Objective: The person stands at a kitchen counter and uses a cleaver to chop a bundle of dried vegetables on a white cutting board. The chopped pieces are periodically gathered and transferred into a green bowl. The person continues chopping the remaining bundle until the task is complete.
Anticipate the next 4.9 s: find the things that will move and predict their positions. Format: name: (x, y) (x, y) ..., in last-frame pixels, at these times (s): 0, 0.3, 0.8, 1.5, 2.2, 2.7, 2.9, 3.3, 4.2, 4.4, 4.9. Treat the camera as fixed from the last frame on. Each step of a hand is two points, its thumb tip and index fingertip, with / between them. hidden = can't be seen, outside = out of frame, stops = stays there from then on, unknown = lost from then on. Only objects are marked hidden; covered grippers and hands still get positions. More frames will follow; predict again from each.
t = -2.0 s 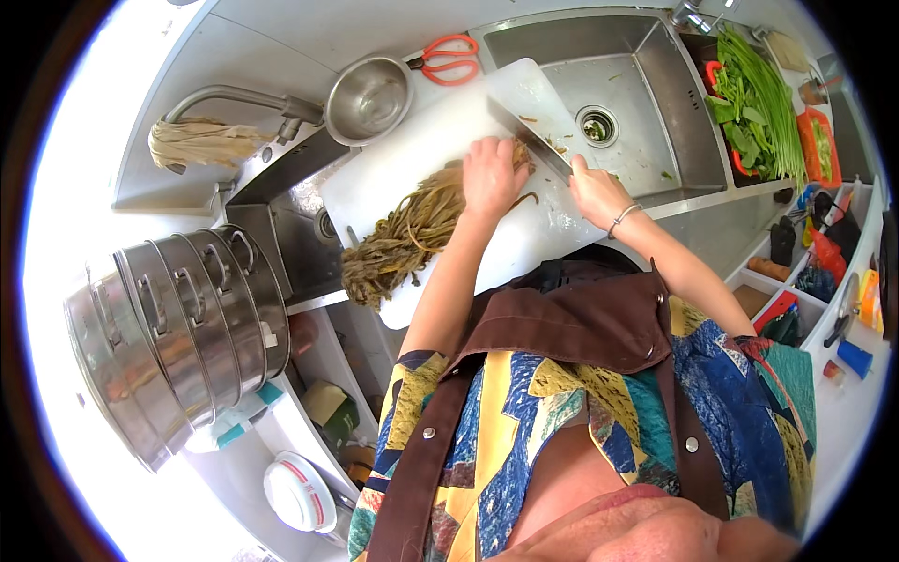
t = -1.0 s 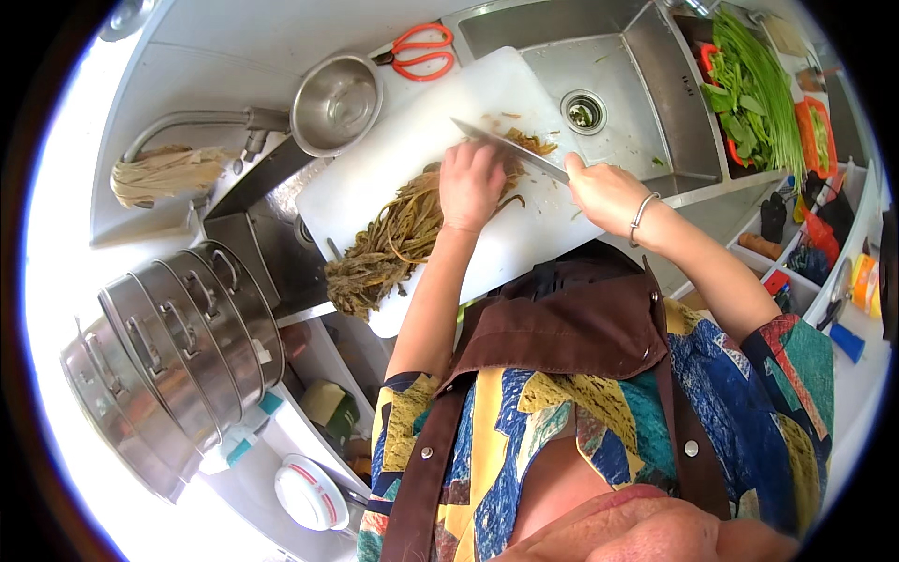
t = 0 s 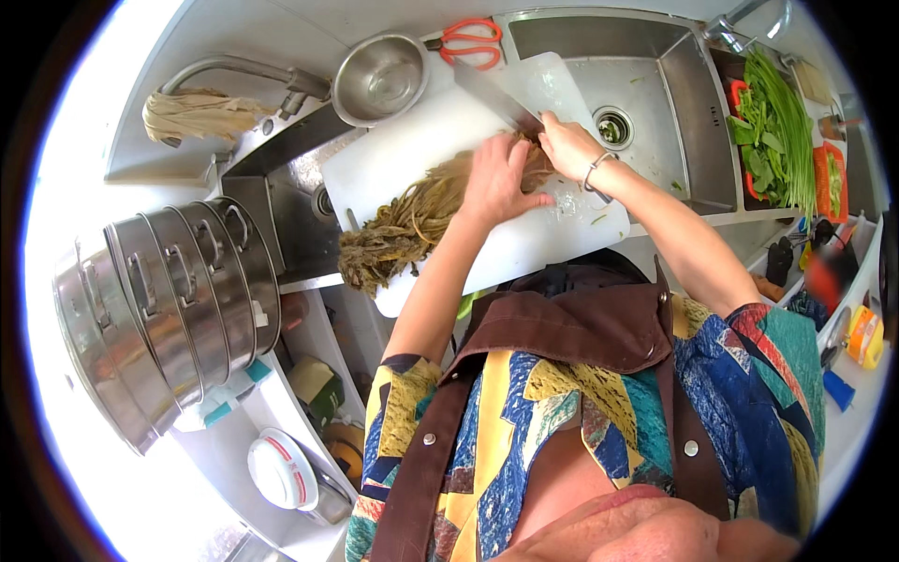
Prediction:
steel cleaver: (501, 100) (566, 109) (561, 172) (558, 171) (529, 117) (544, 133) (551, 136) (551, 169) (550, 182) (546, 178) (495, 131)
left hand: (538, 185)/(527, 146) (529, 186)/(523, 143) (528, 185)/(523, 144) (536, 198)/(533, 158) (534, 186)/(530, 148) (526, 204)/(534, 164) (528, 205)/(532, 161) (525, 202)/(523, 156) (531, 193)/(526, 166) stops
right hand: (543, 135)/(551, 132) (595, 168)/(605, 161) (589, 231)/(600, 227) (586, 232)/(595, 225) (555, 174)/(564, 169) (580, 181)/(588, 176) (586, 186)/(595, 182) (591, 220)/(596, 215) (608, 229)/(612, 220) (604, 231)/(608, 223) (546, 173)/(549, 160)

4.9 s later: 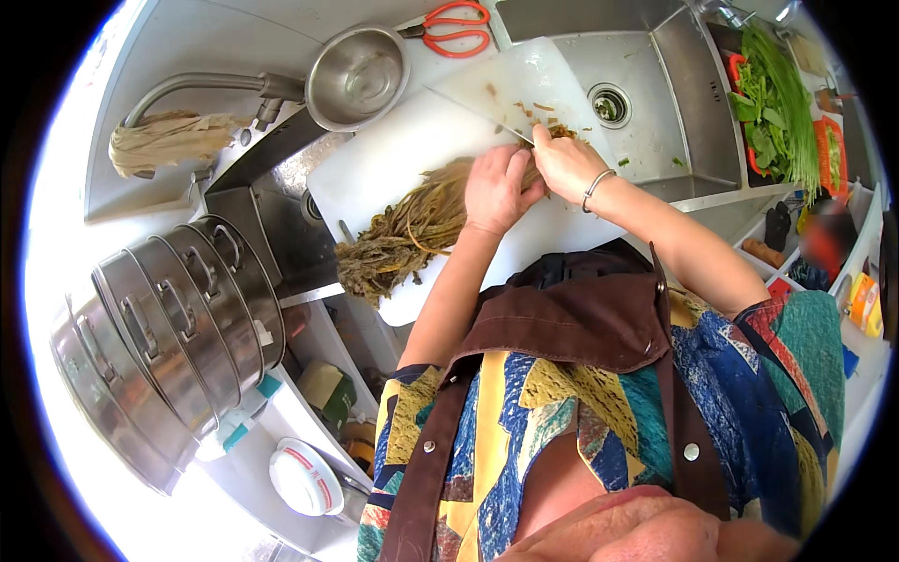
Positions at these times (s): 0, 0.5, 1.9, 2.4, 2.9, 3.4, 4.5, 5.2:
steel cleaver: (487, 118) (550, 155) (480, 119) (483, 118) (527, 137) (476, 108) (581, 158) (560, 172)
left hand: (536, 181)/(528, 156) (532, 178)/(522, 151) (533, 176)/(527, 164) (537, 177)/(527, 164) (530, 188)/(520, 150) (535, 195)/(526, 167) (429, 260)/(414, 212) (513, 196)/(486, 143)
right hand: (545, 159)/(547, 145) (610, 203)/(621, 196) (535, 151)/(545, 143) (540, 148)/(545, 140) (580, 175)/(588, 167) (525, 135)/(536, 130) (608, 217)/(617, 210) (590, 226)/(599, 216)

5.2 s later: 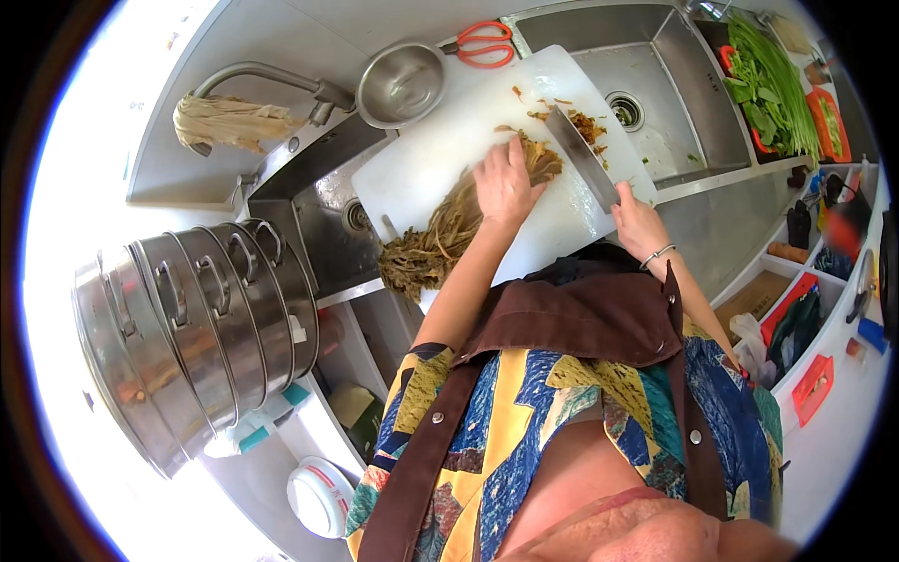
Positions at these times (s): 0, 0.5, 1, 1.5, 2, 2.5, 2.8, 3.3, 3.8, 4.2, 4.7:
steel cleaver: (582, 159) (575, 156) (567, 165) (563, 162) (552, 146) (544, 130) (560, 139) (557, 158) (515, 113) (551, 143) (561, 155)
right hand: (615, 207)/(622, 196) (614, 218)/(616, 206) (607, 229)/(609, 212) (605, 221)/(606, 206) (600, 190)/(600, 179) (593, 177)/(592, 167) (605, 197)/(610, 187) (603, 213)/(604, 200) (561, 164)/(563, 154) (590, 191)/(596, 185) (605, 202)/(606, 192)

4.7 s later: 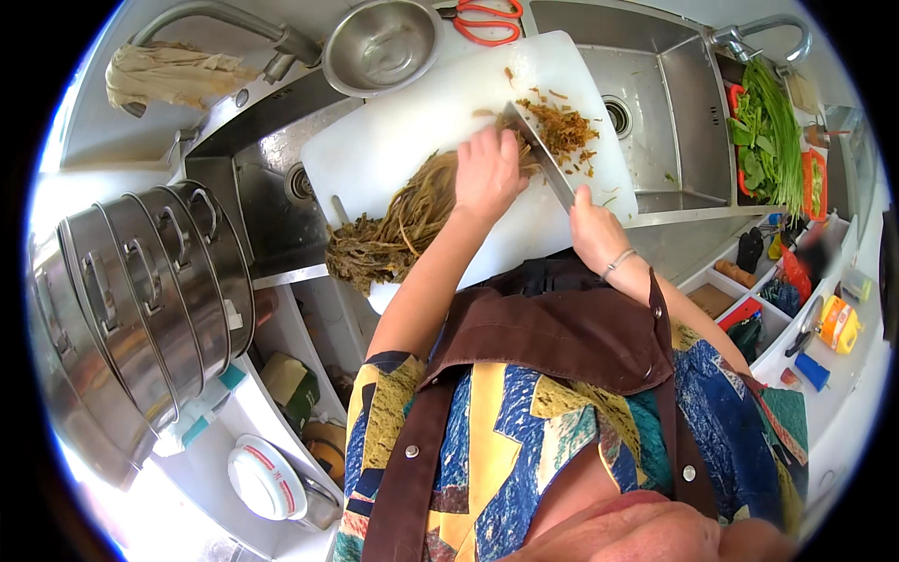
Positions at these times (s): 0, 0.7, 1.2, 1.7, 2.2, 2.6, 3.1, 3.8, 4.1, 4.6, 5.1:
steel cleaver: (542, 155) (548, 131) (549, 137) (550, 139) (538, 150) (490, 106) (534, 129) (549, 145) (538, 156) (513, 110) (536, 151)
left hand: (521, 182)/(507, 133) (509, 188)/(514, 142) (504, 183)/(492, 119) (504, 180)/(491, 118) (508, 185)/(495, 145) (516, 184)/(503, 150) (511, 176)/(496, 142) (510, 179)/(490, 141) (510, 184)/(494, 141) (513, 176)/(495, 135) (510, 178)/(488, 136)
right hand: (580, 214)/(582, 203) (589, 188)/(591, 173) (588, 191)/(598, 183) (599, 196)/(601, 180) (597, 196)/(596, 186) (545, 156)/(544, 146) (582, 178)/(584, 168) (596, 197)/(606, 190) (592, 211)/(588, 194) (561, 157)/(564, 148) (598, 204)/(594, 189)

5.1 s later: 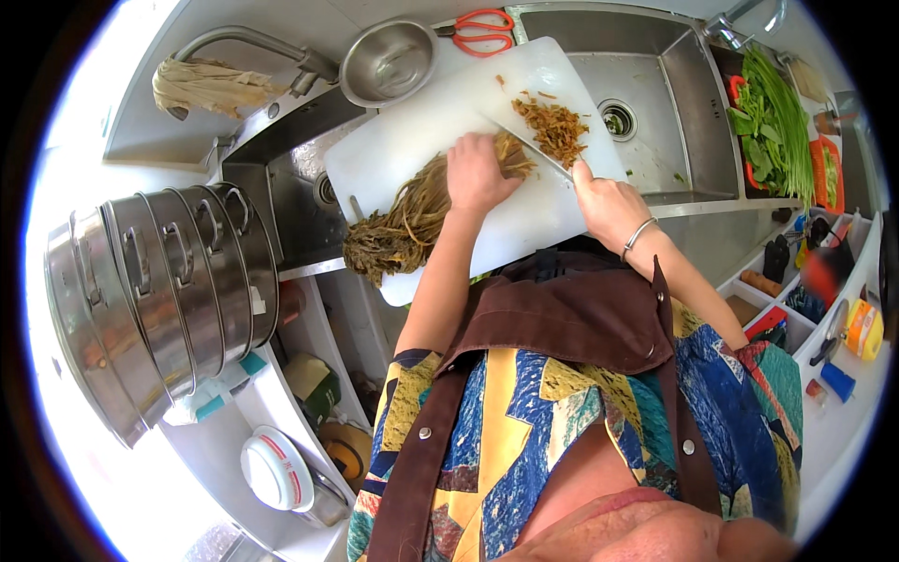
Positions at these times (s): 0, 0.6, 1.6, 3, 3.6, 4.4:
steel cleaver: (531, 148) (515, 156) (500, 133) (533, 149) (523, 136) (470, 102)
left hand: (514, 178)/(492, 139) (519, 175)/(504, 153) (519, 184)/(498, 151) (509, 170)/(483, 142) (518, 181)/(496, 149) (514, 175)/(494, 145)
right hand: (593, 195)/(588, 181) (587, 196)/(586, 186) (567, 162)/(563, 150) (573, 200)/(583, 194) (559, 179)/(572, 176) (517, 140)/(523, 136)

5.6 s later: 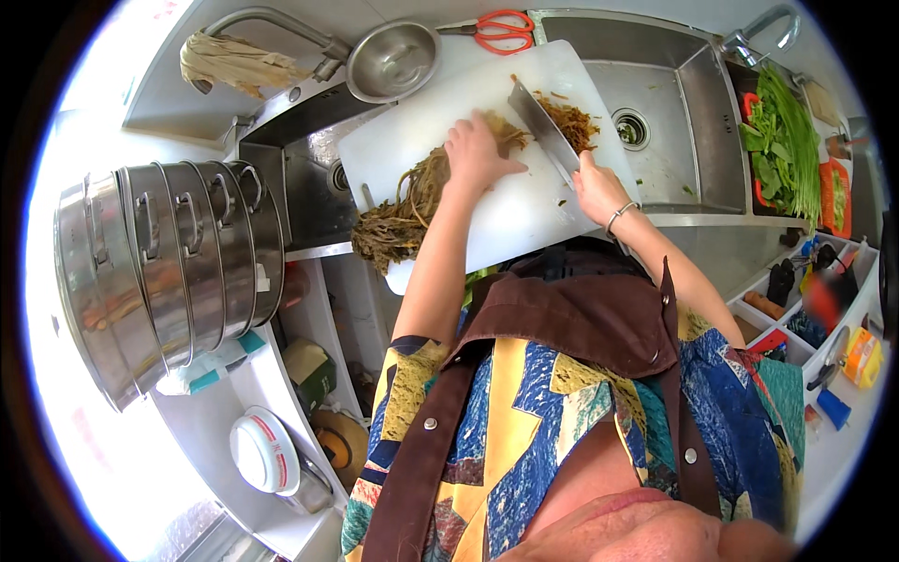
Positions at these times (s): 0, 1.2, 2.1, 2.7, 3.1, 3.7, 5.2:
steel cleaver: (545, 129) (535, 144) (518, 115) (543, 127) (524, 97) (524, 126) (535, 157)
left hand: (516, 160)/(474, 119) (518, 150)/(496, 123) (516, 151)/(496, 119) (526, 164)/(504, 120) (518, 165)/(503, 121) (521, 172)/(503, 128) (516, 157)/(511, 150)
right hand: (573, 173)/(585, 170) (570, 199)/(576, 192) (559, 166)/(561, 160) (575, 177)/(581, 173) (557, 142)/(563, 137) (553, 181)/(562, 174) (596, 200)/(596, 192)

